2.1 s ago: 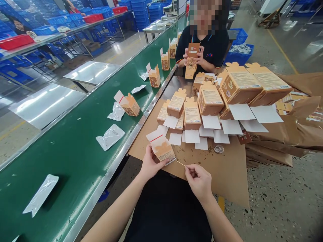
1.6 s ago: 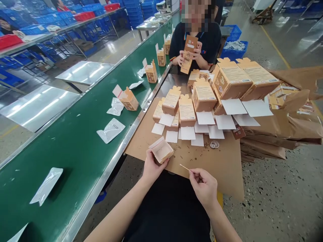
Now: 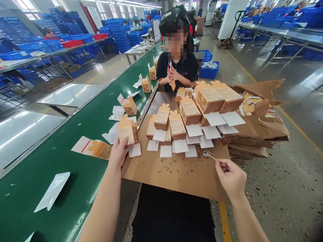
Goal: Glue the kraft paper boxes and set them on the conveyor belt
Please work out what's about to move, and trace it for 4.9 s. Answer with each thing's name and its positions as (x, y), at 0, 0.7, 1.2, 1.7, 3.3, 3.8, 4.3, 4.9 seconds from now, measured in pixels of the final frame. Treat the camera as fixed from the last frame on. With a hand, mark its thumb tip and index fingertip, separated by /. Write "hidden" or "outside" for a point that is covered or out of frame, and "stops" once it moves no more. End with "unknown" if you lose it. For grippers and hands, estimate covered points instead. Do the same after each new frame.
thin glue swab: (213, 158) (169, 176) (167, 174) (178, 183) (211, 165) (210, 156) (169, 174) (180, 171)
kraft paper box: (128, 132) (145, 161) (147, 162) (152, 167) (119, 119) stops
kraft paper box: hidden hidden hidden hidden (140, 119) (126, 151) (149, 157) (157, 159)
left hand: (130, 136)/(128, 134) (153, 168)/(144, 158) (156, 171)/(144, 161) (159, 175)/(148, 167) (143, 123)/(140, 124) (138, 159)/(135, 151) (160, 164)/(151, 155) (165, 168)/(153, 158)
right hand: (216, 159)/(215, 163) (174, 178)/(173, 183) (169, 175)/(168, 182) (184, 185)/(182, 192) (215, 170)/(214, 172) (210, 154)/(213, 161) (172, 175)/(170, 181) (185, 174)/(183, 178)

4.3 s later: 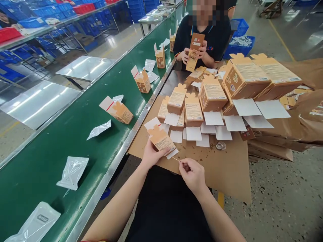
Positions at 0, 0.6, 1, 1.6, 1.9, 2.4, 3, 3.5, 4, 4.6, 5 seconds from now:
thin glue swab: (178, 160) (190, 159) (198, 161) (197, 162) (194, 160) (211, 165) (230, 150) (214, 155) (170, 163) (186, 164) (187, 166)
kraft paper box: (161, 140) (169, 144) (173, 147) (120, 141) (100, 136) (129, 93) stops
kraft paper box: hidden (152, 105) (152, 105) (152, 105) (152, 105) (152, 105) (132, 122) (149, 141) (152, 142) (157, 149) (159, 152)
left hand: (170, 148)/(160, 138) (174, 153)/(162, 141) (174, 155)/(163, 143) (140, 144)/(127, 137) (121, 139)/(104, 135) (128, 127)/(121, 123) (135, 126)/(133, 123) (154, 148)/(147, 137) (159, 150)/(149, 141) (165, 159)/(151, 148) (168, 160)/(156, 148)
right hand: (181, 161)/(178, 166) (195, 163)/(192, 167) (204, 164)/(200, 169) (203, 165)/(201, 169) (200, 164)/(199, 167) (218, 172)/(218, 173) (234, 151)/(231, 156) (218, 158)/(217, 160) (171, 162)/(171, 170) (191, 167)/(188, 171) (193, 169)/(191, 173)

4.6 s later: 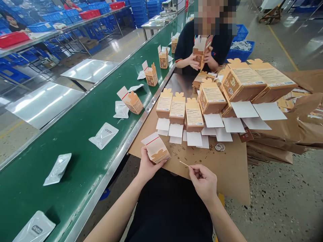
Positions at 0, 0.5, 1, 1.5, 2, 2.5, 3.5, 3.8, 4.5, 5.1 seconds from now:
thin glue swab: (185, 165) (187, 166) (191, 170) (190, 162) (209, 165) (229, 154) (171, 159) (175, 158) (185, 167) (194, 162)
kraft paper box: (157, 149) (159, 153) (85, 151) (92, 134) (135, 80) stops
kraft paper box: (165, 103) (165, 103) (165, 103) (165, 103) (165, 103) (142, 110) (154, 140) (155, 142) (150, 148) (102, 131)
left hand: (165, 160)/(151, 148) (167, 161)/(156, 148) (112, 152)/(93, 153) (116, 140)/(99, 136) (140, 110)/(141, 111) (137, 115)/(143, 116) (161, 152)/(155, 140) (163, 154)/(155, 140) (156, 155)/(147, 144) (116, 141)/(97, 138)
right hand: (190, 167)/(188, 172) (192, 169)/(190, 174) (195, 173)/(196, 177) (194, 165)/(195, 167) (216, 171)/(215, 173) (236, 159)/(231, 162) (172, 159)/(171, 166) (178, 160)/(176, 166) (191, 170)/(188, 175) (200, 167)/(198, 170)

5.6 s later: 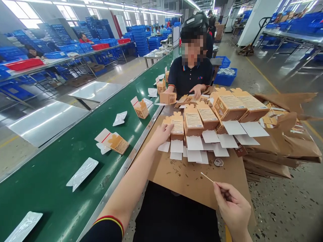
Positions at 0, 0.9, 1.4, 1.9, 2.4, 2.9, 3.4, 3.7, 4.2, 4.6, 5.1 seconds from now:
thin glue swab: (208, 178) (222, 166) (165, 179) (182, 178) (181, 179) (199, 180) (223, 168) (228, 167) (221, 168) (170, 177) (184, 177)
kraft paper box: (169, 136) (144, 161) (147, 160) (153, 166) (141, 167) (131, 132) stops
kraft paper box: hidden (174, 126) (174, 126) (174, 126) (174, 126) (174, 126) (167, 134) (162, 140) (154, 156) (156, 159) (158, 163)
right hand: (215, 184)/(213, 187) (223, 171)/(222, 174) (168, 179)/(166, 186) (188, 181)/(185, 186) (188, 183)/(185, 189) (205, 184)/(204, 188) (227, 172)/(226, 175) (233, 171)/(232, 174) (221, 172)/(221, 175) (173, 178)/(172, 185) (190, 180)/(187, 186)

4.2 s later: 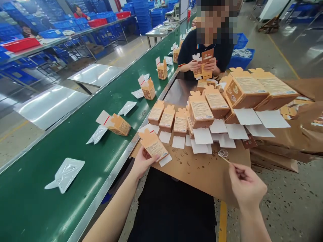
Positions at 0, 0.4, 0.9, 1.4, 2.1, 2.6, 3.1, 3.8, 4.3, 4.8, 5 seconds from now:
thin glue swab: (225, 159) (171, 166) (185, 166) (183, 170) (182, 168) (215, 175) (234, 169) (215, 163) (175, 170) (186, 174) (185, 175)
kraft paper box: (153, 145) (156, 147) (158, 152) (147, 153) (97, 141) (132, 104) stops
kraft paper box: hidden hidden hidden hidden (169, 114) (169, 114) (165, 118) (161, 149) (157, 151) (162, 158) (149, 157)
left hand: (160, 155)/(152, 145) (161, 158)/(154, 146) (164, 163)/(155, 149) (155, 161)/(144, 150) (117, 145)/(102, 140) (131, 139)/(127, 136) (167, 125)/(165, 117) (165, 159)/(159, 148) (164, 161)/(156, 147) (168, 165)/(158, 151) (156, 159)/(144, 149)
right hand: (226, 163)/(225, 166) (174, 166)/(172, 173) (191, 169)/(188, 174) (190, 174)/(187, 178) (188, 172)/(188, 176) (221, 181)/(221, 183) (241, 178)/(238, 179) (219, 168)/(217, 169) (180, 171)/(177, 177) (193, 178)/(189, 183) (191, 177)/(188, 183)

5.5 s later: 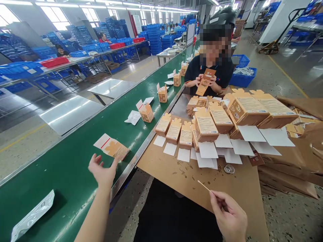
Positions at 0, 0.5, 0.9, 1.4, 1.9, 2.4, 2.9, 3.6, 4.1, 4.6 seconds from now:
thin glue swab: (204, 186) (229, 186) (241, 174) (226, 181) (178, 179) (189, 189) (192, 185) (232, 184) (236, 174) (181, 182)
kraft paper box: (164, 124) (155, 135) (145, 146) (165, 157) (165, 159) (167, 167) (152, 154) (131, 134) stops
kraft paper box: hidden hidden hidden (164, 124) (164, 124) (164, 124) (164, 124) (160, 125) (160, 159) (163, 159)
right hand: (212, 193)/(210, 197) (237, 195)/(234, 196) (247, 177)/(244, 182) (230, 186)/(228, 189) (182, 179)/(180, 187) (197, 194)/(194, 200) (200, 192)/(198, 196) (239, 192)/(237, 193) (235, 172)/(236, 180) (187, 186)/(184, 193)

